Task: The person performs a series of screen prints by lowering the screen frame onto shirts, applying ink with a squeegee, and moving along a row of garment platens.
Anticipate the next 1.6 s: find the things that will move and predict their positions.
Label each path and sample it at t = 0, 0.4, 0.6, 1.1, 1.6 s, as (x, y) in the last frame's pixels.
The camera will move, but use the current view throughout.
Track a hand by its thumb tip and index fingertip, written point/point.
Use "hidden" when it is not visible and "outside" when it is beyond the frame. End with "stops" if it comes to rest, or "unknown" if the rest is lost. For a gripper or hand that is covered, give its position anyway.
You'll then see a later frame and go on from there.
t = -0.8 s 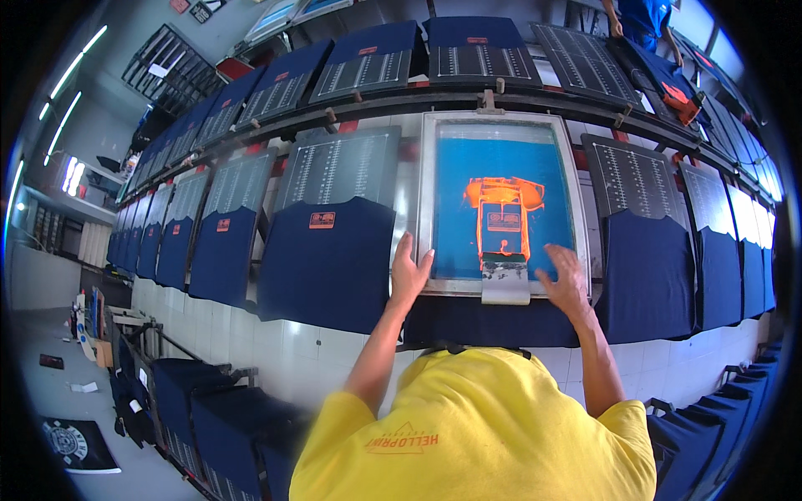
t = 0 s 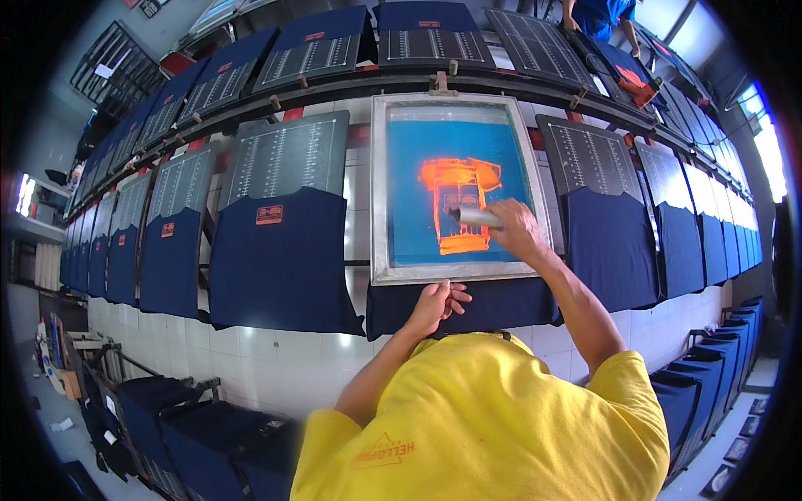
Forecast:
squeegee with a silver-gray handle: (477, 217) (479, 160) (460, 169) (463, 221) (477, 164)
right hand: (491, 230)/(488, 212) (487, 174)/(487, 162) (473, 179)/(472, 168) (480, 217)/(470, 208) (486, 175)/(486, 164)

